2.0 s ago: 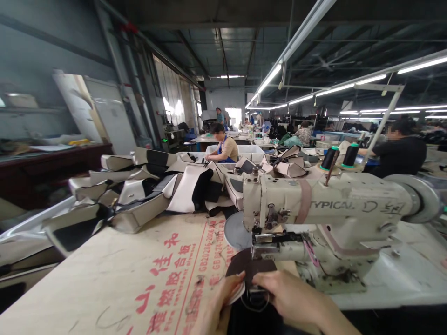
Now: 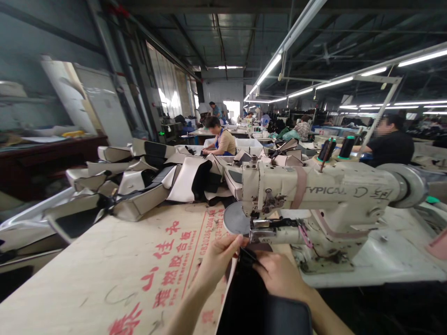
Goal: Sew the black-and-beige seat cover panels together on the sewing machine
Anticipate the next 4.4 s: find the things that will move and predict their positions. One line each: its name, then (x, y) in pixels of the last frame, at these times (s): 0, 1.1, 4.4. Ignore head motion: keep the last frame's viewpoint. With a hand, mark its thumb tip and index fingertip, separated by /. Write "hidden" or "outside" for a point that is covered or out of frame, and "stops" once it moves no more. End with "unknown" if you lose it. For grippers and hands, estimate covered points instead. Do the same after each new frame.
black-and-beige seat cover panel: (250, 300) (260, 288) (242, 310)
left hand: (243, 241)/(250, 244) (247, 288)/(249, 296) (226, 322)/(224, 275)
right hand: (256, 266)/(248, 263) (310, 253)/(302, 246) (261, 296)/(248, 271)

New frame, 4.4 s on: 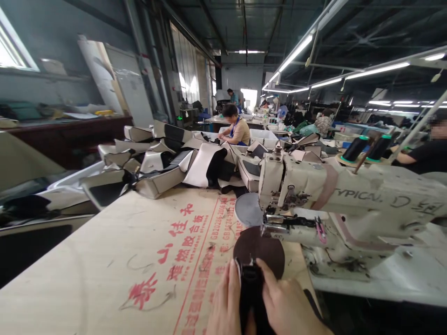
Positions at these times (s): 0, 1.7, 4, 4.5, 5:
black-and-beige seat cover panel: (251, 300) (260, 286) (261, 284) (264, 287) (265, 294)
left hand: (235, 308)/(237, 264) (251, 280)/(261, 255) (247, 295)/(264, 296) (256, 282)/(264, 285) (254, 281)/(264, 284)
right hand: (271, 290)/(259, 263) (276, 279)/(260, 267) (273, 299)/(267, 289) (270, 272)/(280, 281) (263, 278)/(271, 284)

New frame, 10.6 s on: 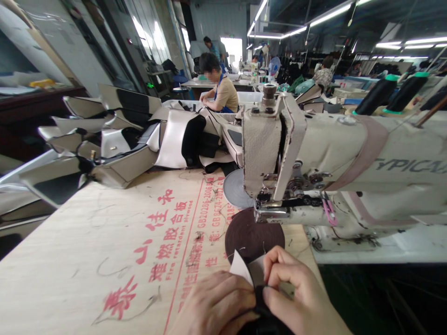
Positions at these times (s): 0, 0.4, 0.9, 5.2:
black-and-beige seat cover panel: (260, 307) (264, 312) (254, 303) (211, 251)
left hand: (253, 312)/(260, 313) (252, 304)/(264, 292) (237, 280)/(250, 278) (249, 205)/(242, 201)
right hand: (271, 292)/(285, 304) (269, 284)/(282, 293) (275, 291)/(260, 280) unknown

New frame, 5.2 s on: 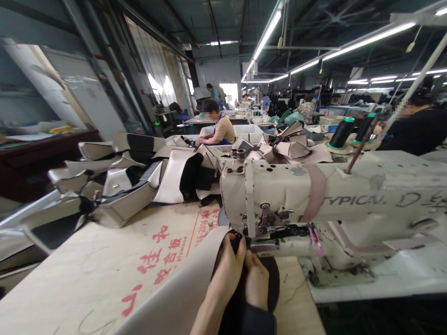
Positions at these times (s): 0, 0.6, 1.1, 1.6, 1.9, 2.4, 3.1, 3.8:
black-and-beige seat cover panel: (206, 293) (205, 291) (201, 292) (203, 292) (203, 291) (205, 291) (208, 290) (214, 300)
left hand: (242, 241)/(236, 236) (242, 238)/(239, 237) (241, 238)/(239, 237) (241, 236)/(239, 235) (242, 235)/(240, 234) (243, 236)/(240, 234) (244, 236)/(241, 235) (242, 231)/(242, 226)

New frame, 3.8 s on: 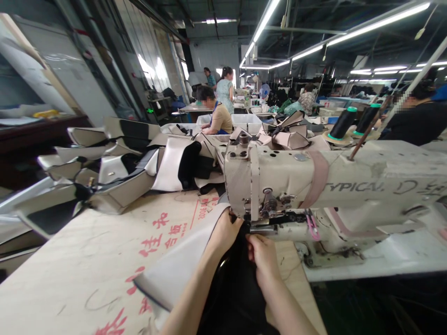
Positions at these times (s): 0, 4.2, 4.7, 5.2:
black-and-beige seat cover panel: (213, 279) (164, 273) (152, 280) (164, 297)
left hand: (240, 218)/(240, 213) (189, 279)/(193, 275) (186, 281)/(196, 274) (176, 266)/(181, 268)

